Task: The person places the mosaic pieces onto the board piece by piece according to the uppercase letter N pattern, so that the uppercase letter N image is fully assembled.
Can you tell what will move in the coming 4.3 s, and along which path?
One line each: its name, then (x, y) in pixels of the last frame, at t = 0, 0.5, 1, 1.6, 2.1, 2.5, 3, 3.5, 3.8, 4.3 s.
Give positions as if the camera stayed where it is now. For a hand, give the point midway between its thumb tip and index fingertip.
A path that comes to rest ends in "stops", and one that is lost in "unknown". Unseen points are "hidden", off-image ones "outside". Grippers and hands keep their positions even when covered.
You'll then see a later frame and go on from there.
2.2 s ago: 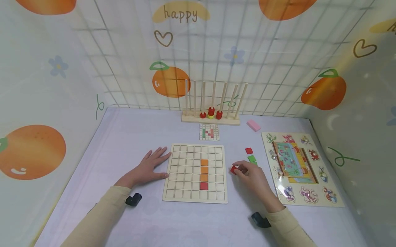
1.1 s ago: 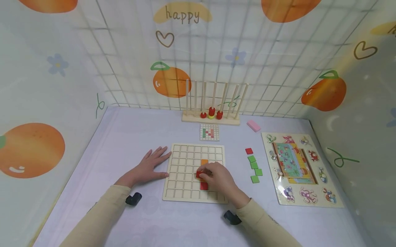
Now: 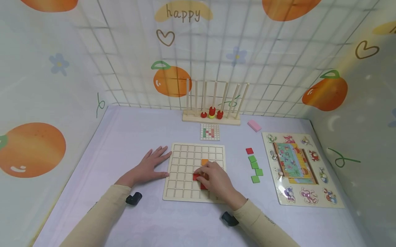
red square tile: (250, 151) (250, 151) (250, 151) (250, 151) (250, 151) (249, 151) (244, 153) (240, 154) stops
right hand: (195, 176) (202, 174) (217, 169) (236, 157) (243, 152) (246, 151) (240, 152) (238, 154) stops

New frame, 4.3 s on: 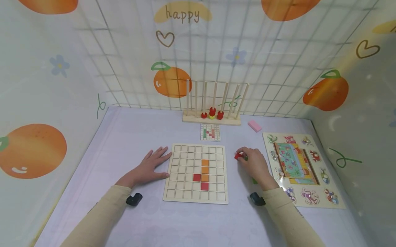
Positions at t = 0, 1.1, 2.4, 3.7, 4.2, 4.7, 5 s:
red square tile: (238, 156) (230, 159) (193, 167) (190, 169) stops
right hand: (236, 155) (228, 157) (191, 166) (192, 167) (201, 166) (218, 163) (229, 161)

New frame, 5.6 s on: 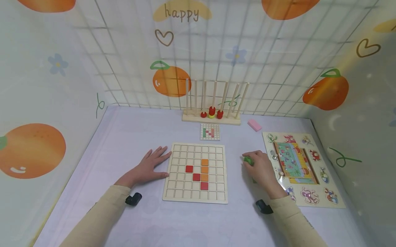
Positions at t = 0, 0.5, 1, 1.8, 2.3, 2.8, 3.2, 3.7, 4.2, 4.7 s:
green square tile: (247, 159) (243, 161) (237, 164) (236, 164) (235, 165) (226, 164) (212, 164) (193, 163) (182, 161) (182, 162)
right hand: (242, 159) (240, 162) (235, 164) (234, 165) (233, 164) (225, 163) (210, 162) (190, 162) (179, 160) (182, 161)

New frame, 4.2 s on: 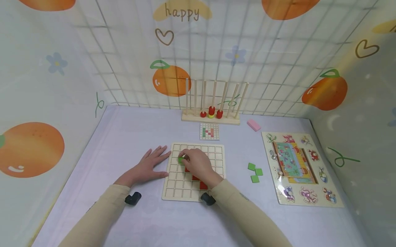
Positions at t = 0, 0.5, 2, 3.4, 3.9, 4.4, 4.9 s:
green square tile: (251, 167) (251, 167) (251, 167) (251, 167) (251, 166) (240, 166) (239, 167)
right hand: (179, 159) (181, 160) (192, 160) (243, 164) (247, 166) (237, 167) (237, 167)

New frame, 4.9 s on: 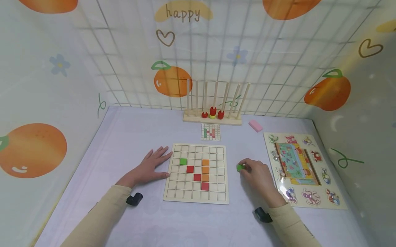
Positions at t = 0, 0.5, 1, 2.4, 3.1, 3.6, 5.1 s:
green square tile: (240, 167) (239, 168) (231, 165) (184, 169) stops
right hand: (239, 168) (238, 166) (229, 164) (181, 167) (180, 167) (181, 167) (218, 168)

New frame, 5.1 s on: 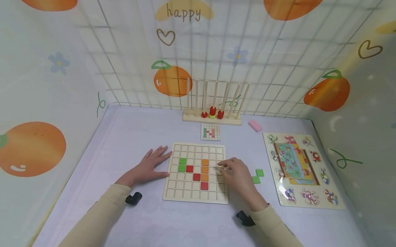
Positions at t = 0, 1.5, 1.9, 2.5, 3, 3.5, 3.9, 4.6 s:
green square tile: (256, 180) (247, 176) (244, 176) (243, 177) (240, 176) (226, 172) (209, 171) (185, 173)
right hand: (218, 168) (244, 176) (241, 177) (241, 176) (239, 174) (225, 171) (206, 171) (184, 172)

